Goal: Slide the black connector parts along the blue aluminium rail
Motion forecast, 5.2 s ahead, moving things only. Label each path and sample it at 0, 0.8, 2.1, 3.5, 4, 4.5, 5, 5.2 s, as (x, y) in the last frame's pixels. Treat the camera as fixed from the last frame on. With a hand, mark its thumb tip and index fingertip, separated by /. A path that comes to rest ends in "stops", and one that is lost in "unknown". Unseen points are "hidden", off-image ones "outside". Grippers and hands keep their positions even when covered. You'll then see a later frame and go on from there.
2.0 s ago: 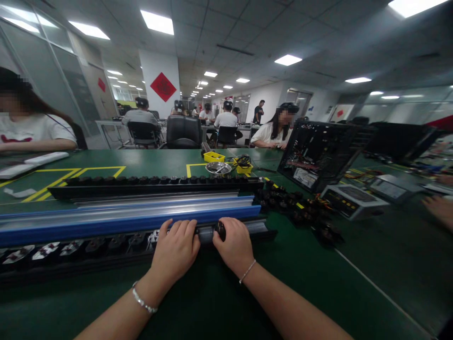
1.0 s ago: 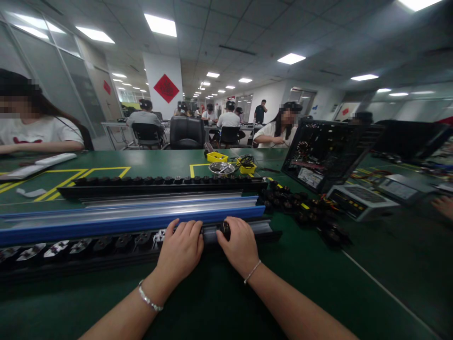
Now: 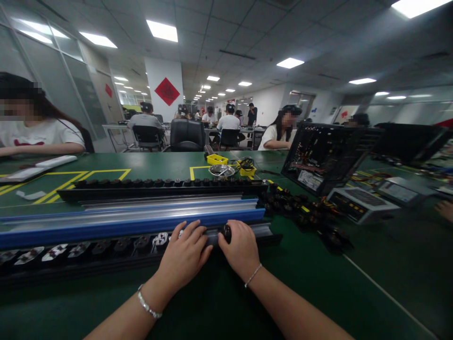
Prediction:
black socket connector: (226, 232) (227, 232) (239, 230) (244, 231) (248, 230) (251, 230) (255, 229) (257, 229)
left hand: (210, 245)/(210, 240) (211, 248)/(210, 245) (211, 249)/(209, 244) (213, 252)/(218, 236) stops
right hand: (223, 233)/(226, 226) (224, 232)/(226, 227) (234, 230)/(237, 227) (239, 230)/(241, 222) (242, 230)/(244, 221) (246, 229)/(247, 221) (250, 228)/(250, 221) (252, 228)/(252, 221)

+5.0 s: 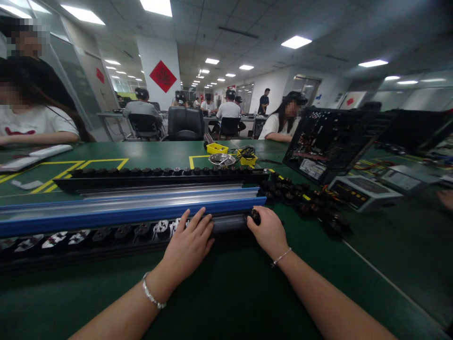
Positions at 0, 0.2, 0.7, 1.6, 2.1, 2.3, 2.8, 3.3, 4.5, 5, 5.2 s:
black socket connector: (256, 216) (258, 216) (263, 216) (269, 214) (272, 214) (273, 214) (273, 212) (274, 212) (277, 211) (281, 210) (281, 210)
right hand: (251, 216)/(251, 209) (253, 216)/(253, 209) (257, 215)/(258, 209) (262, 215)/(263, 209) (265, 215)/(265, 208) (266, 215)/(266, 208) (266, 214)/(265, 207) (267, 212)/(266, 206) (270, 212)/(270, 207) stops

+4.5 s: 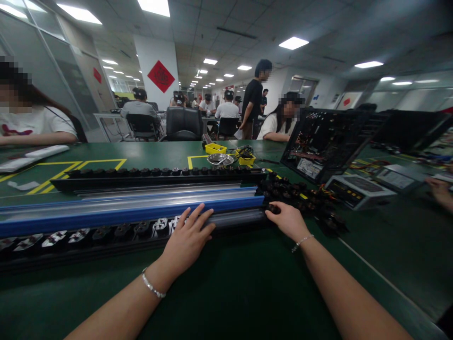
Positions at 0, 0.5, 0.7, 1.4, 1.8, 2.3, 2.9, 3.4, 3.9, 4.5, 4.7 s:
black socket connector: (275, 210) (278, 209) (278, 208) (309, 219) (309, 216) (311, 214) hidden hidden hidden hidden hidden
black socket connector: hidden hidden hidden hidden hidden hidden (193, 223) (197, 218) (200, 219) (204, 217) (206, 217)
left hand: (210, 236)/(215, 227) (210, 236)/(215, 227) (209, 236)/(215, 227) (209, 236)/(216, 226) (206, 239)/(216, 224) (203, 245)/(212, 224) (194, 237)/(187, 213) (192, 235)/(185, 213) (194, 233)/(191, 216) (195, 236)/(196, 229) (196, 235)/(196, 231)
right hand: (268, 211)/(268, 206) (271, 210)/(271, 206) (271, 210)/(271, 206) (302, 223)/(302, 219) (308, 223)/(305, 214) (311, 217)/(307, 210) (210, 226)/(208, 208) (191, 222)/(195, 213) (195, 221)/(198, 216) (199, 220)/(202, 212) (201, 219)/(205, 210)

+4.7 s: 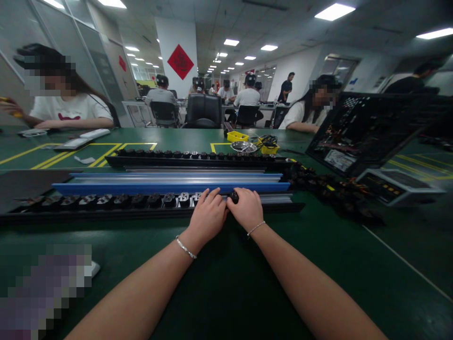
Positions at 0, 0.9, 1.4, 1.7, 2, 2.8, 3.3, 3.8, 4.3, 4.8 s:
black socket connector: (234, 196) (240, 198) (242, 198) (243, 198) (246, 199) (250, 199) (254, 200) (256, 200) (261, 200) (262, 199)
left hand: (227, 210)/(226, 206) (229, 212)/(227, 209) (227, 213)/(227, 210) (228, 212)/(227, 211) (228, 211)/(227, 211) (232, 214)/(237, 208) (242, 232)/(247, 210) (240, 234)/(250, 210) (238, 230)/(250, 211) (239, 230)/(249, 208)
right hand: (230, 197)/(233, 190) (236, 200)/(237, 200) (238, 199)/(240, 199) (239, 199)/(240, 198) (241, 199)/(242, 198) (246, 199)/(249, 196) (248, 200)/(253, 200) (250, 200)/(255, 200) (255, 199)/(261, 200) (257, 198)/(261, 199)

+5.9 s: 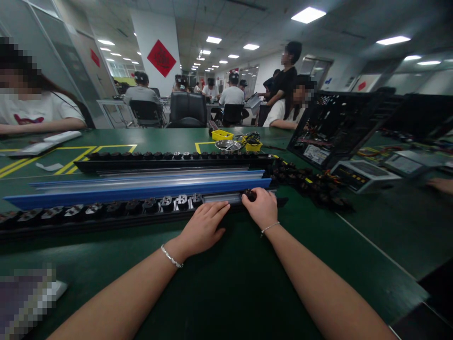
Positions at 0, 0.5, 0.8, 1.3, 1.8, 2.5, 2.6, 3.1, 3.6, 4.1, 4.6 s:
black socket connector: (251, 195) (256, 194) (258, 194) (262, 194) (266, 194) (266, 193) (268, 193) (272, 193) (274, 193) (276, 192) (278, 191)
right hand: (245, 195)/(249, 195) (251, 193)/(255, 195) (252, 193)/(256, 194) (254, 194)/(259, 196) (259, 194)/(262, 194) (260, 193)/(263, 193) (261, 193)/(264, 193) (267, 193)/(270, 191) (267, 193)/(270, 193) (269, 192)/(273, 191) (271, 192)/(277, 191)

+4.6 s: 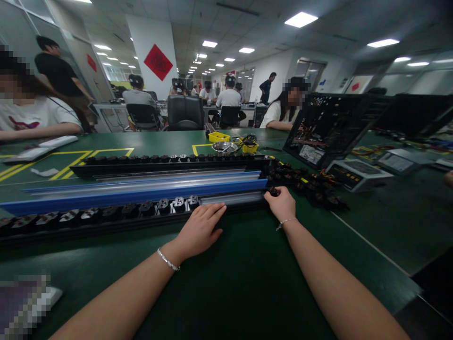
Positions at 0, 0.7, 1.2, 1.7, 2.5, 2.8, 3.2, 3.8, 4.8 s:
black socket connector: (274, 192) (277, 191) (280, 191) (283, 191) (287, 190) (301, 194) (315, 199) (315, 197) hidden
right hand: (267, 193)/(273, 191) (271, 193)/(275, 191) (273, 193)/(278, 191) (276, 192)/(281, 191) (280, 192)/(285, 190) (292, 197)/(298, 196) (307, 202)/(314, 199) (308, 200)/(317, 196) (190, 206)/(191, 197)

